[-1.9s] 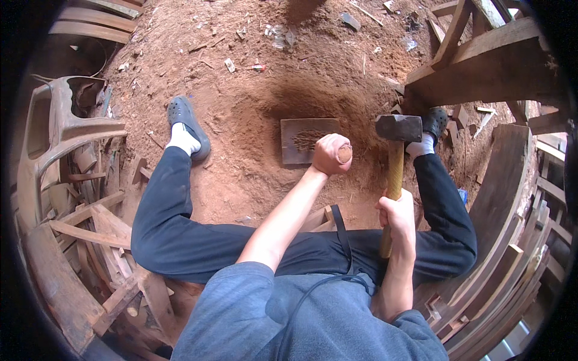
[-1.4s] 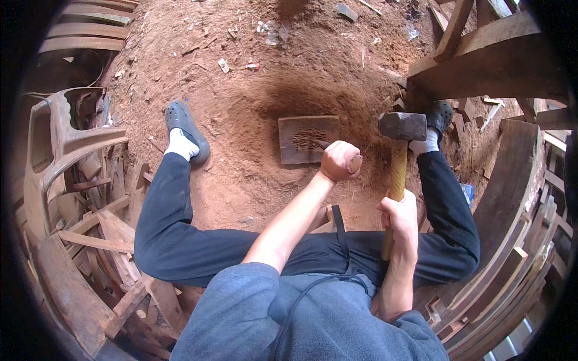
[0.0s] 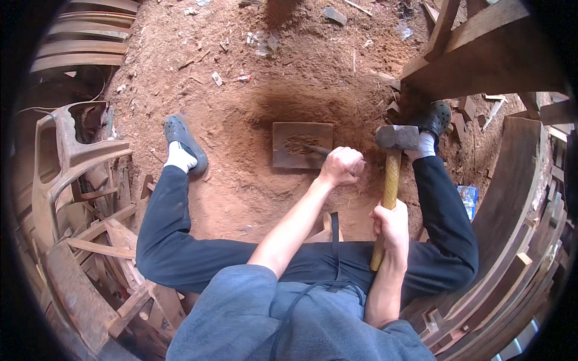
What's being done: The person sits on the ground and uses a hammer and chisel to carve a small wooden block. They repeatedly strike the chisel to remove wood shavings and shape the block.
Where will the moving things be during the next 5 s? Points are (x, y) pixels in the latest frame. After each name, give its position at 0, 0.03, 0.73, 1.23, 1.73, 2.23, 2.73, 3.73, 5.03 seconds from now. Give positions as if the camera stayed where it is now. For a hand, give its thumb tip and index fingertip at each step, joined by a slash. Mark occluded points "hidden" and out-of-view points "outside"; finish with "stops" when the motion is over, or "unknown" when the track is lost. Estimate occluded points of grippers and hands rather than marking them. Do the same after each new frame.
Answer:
sledge hammer with yellow handle: (392, 173) (392, 174) (386, 173) (384, 173) (378, 170) (329, 176) (331, 179) (378, 178) (489, 206)
wooden-handled chisel: (340, 159) (338, 158) (259, 143) (276, 145) (294, 145) (303, 150) (307, 150) (310, 150) (316, 147)
left hand: (355, 171)/(358, 161) (353, 172)/(357, 161) (280, 143)/(266, 136) (295, 148)/(285, 140) (315, 151)/(304, 142) (327, 155)/(316, 146) (322, 152)/(317, 143) (326, 152)/(314, 145) (325, 146)/(318, 143)
right hand: (375, 211)/(380, 212) (374, 212)/(379, 213) (371, 208)/(374, 212) (371, 209)/(374, 213) (366, 211)/(370, 212) (337, 219)/(343, 212) (323, 215)/(337, 220) (348, 233)/(362, 232) (381, 246)/(397, 248)

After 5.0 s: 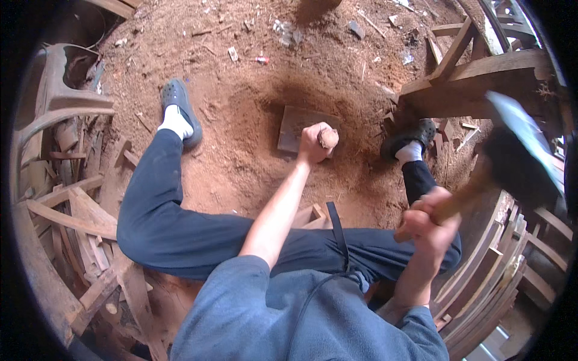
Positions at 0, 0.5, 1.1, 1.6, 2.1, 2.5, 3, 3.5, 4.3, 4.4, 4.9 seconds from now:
sledge hammer with yellow handle: (488, 179) (454, 173) (371, 159) (378, 157) (380, 159) (386, 159) (388, 157) (388, 165) (382, 168) stops
wooden-handled chisel: (326, 139) (328, 139) (321, 136) (314, 136) (317, 148) (319, 156) (334, 161) (335, 154) (309, 130) (292, 121) (278, 120)
left hand: (335, 139)/(330, 136) (336, 134)/(331, 134) (333, 139)/(326, 132) (333, 151)/(324, 134) (327, 150)/(323, 145) (329, 157)/(325, 151) (350, 166)/(348, 159) (343, 160)/(343, 151) (323, 137)/(320, 128) (307, 127)/(304, 117) (294, 124)/(288, 114)
right hand: (408, 217)/(421, 217) (397, 211)/(407, 211) (360, 194)/(364, 193) (364, 191)/(369, 190) (365, 192)/(369, 192) (369, 190)/(374, 191) (372, 188)/(378, 188) (371, 191)/(375, 191) (366, 192)/(369, 195) stops

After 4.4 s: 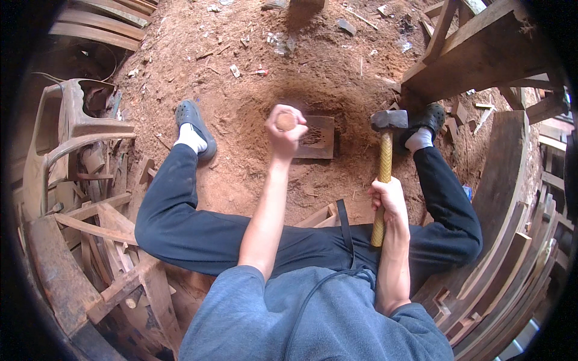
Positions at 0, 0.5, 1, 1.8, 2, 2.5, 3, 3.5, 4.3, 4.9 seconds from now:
sledge hammer with yellow handle: (386, 158) (384, 158) (383, 157) (348, 148) (339, 151) (341, 158) (343, 158) (435, 135) (445, 162) (341, 155)
wooden-handled chisel: (286, 123) (276, 124) (288, 119) (314, 121) (313, 125) (321, 126) (319, 125) (315, 120) (324, 125) (317, 129)
left hand: (302, 127)/(296, 117) (292, 125)/(284, 117) (302, 122)/(296, 114) (329, 124)/(323, 116) (327, 125)/(324, 119) (327, 131)/(329, 121) (328, 133)/(327, 121) (334, 124)/(320, 117) (330, 122)/(327, 119) (327, 127)/(323, 121)
right hand: (372, 184)/(375, 187) (371, 185)/(374, 188) (370, 186)/(373, 187) (348, 193)/(353, 193) (343, 190)/(350, 188) (331, 190)/(340, 193) (332, 193)/(344, 199) (376, 183)/(390, 188) (370, 187)/(384, 189) (336, 199)/(343, 200)

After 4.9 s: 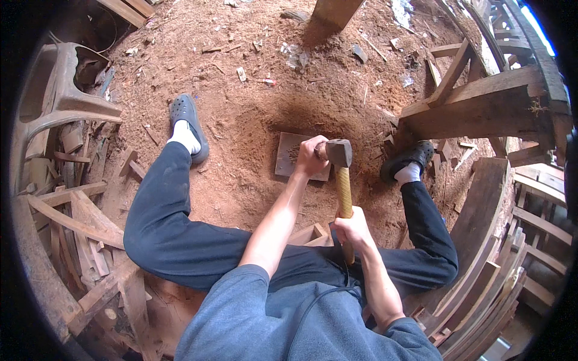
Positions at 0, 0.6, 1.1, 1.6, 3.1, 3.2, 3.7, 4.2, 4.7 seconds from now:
sledge hammer with yellow handle: (343, 182) (349, 178) (410, 216) (475, 252) (385, 182) (389, 181) (393, 178) (389, 186) (389, 187)
wooden-handled chisel: (321, 152) (321, 152) (324, 152) (324, 154) (331, 169) (332, 172) (337, 178) (314, 162) (339, 185)
left hand: (330, 152)/(328, 145) (329, 150)/(328, 144) (331, 149)/(328, 145) (332, 152)/(327, 147) (343, 168)/(339, 164) (343, 170)/(339, 167) (352, 189)/(352, 184) (331, 168)/(324, 162) (340, 191)/(349, 183)
right hand: (334, 223)/(340, 225) (338, 218)/(343, 217) (349, 210)/(352, 212) (394, 227)/(407, 231) (364, 217)/(370, 219) (367, 218)/(373, 220) (372, 209)/(375, 211) (369, 217)/(373, 218) (368, 219)/(371, 223)

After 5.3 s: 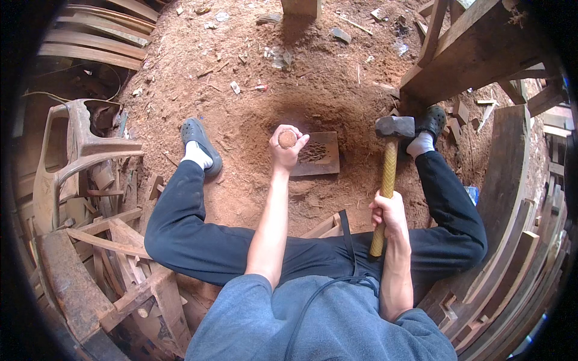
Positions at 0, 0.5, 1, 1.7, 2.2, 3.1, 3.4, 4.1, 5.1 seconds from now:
sledge hammer with yellow handle: (390, 164) (388, 165) (353, 165) (354, 172) (333, 169) (340, 157) (490, 122) (502, 235) (391, 151)
wooden-handled chisel: (287, 140) (291, 140) (313, 141) (326, 142) (308, 142) (314, 137) (314, 138) (323, 139) (326, 144)
left hand: (306, 136)/(297, 133) (310, 137)/(301, 134) (329, 143)/(319, 133) (335, 144)/(333, 136) (328, 137)/(318, 135) (323, 133)/(317, 133) (325, 133)/(316, 134) (327, 135)/(323, 134) (330, 139)/(326, 137)
right hand: (374, 200)/(378, 205) (372, 202)/(377, 204) (353, 213)/(358, 213) (340, 209)/(354, 214) (333, 204)/(342, 204) (350, 188)/(353, 190) (396, 186)/(408, 189) (412, 184)/(421, 189) (373, 199)/(375, 197)

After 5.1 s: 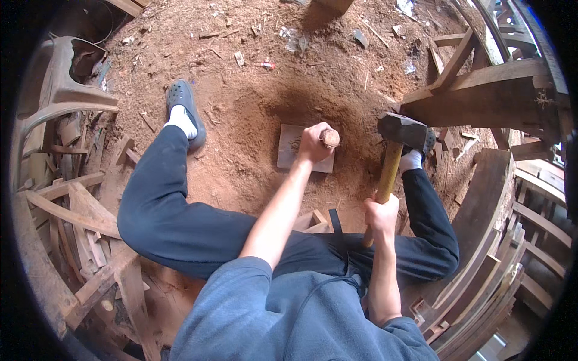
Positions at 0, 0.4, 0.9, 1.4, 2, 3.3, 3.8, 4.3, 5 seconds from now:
sledge hammer with yellow handle: (393, 162) (393, 173) (388, 174) (387, 178) (382, 178) (373, 167) (335, 158) (339, 164) (357, 161)
wooden-handled chisel: (329, 140) (337, 155) (334, 159) (276, 121) (293, 124) (319, 131) (313, 133) (316, 139) (330, 136)
left hand: (334, 136)/(330, 134) (342, 152)/(339, 149) (337, 156)/(336, 149) (300, 120)/(291, 116) (312, 125)/(305, 122) (333, 134)/(325, 129) (322, 137)/(323, 128) (333, 152)/(332, 138) (342, 151)/(339, 127)
right hand: (368, 203)/(369, 202) (369, 211)/(376, 211) (365, 208)/(370, 209) (364, 208)/(369, 210) (361, 210)/(366, 211) (358, 209)/(363, 210) (344, 199)/(346, 192) (343, 203)/(345, 195) (349, 202)/(353, 199)

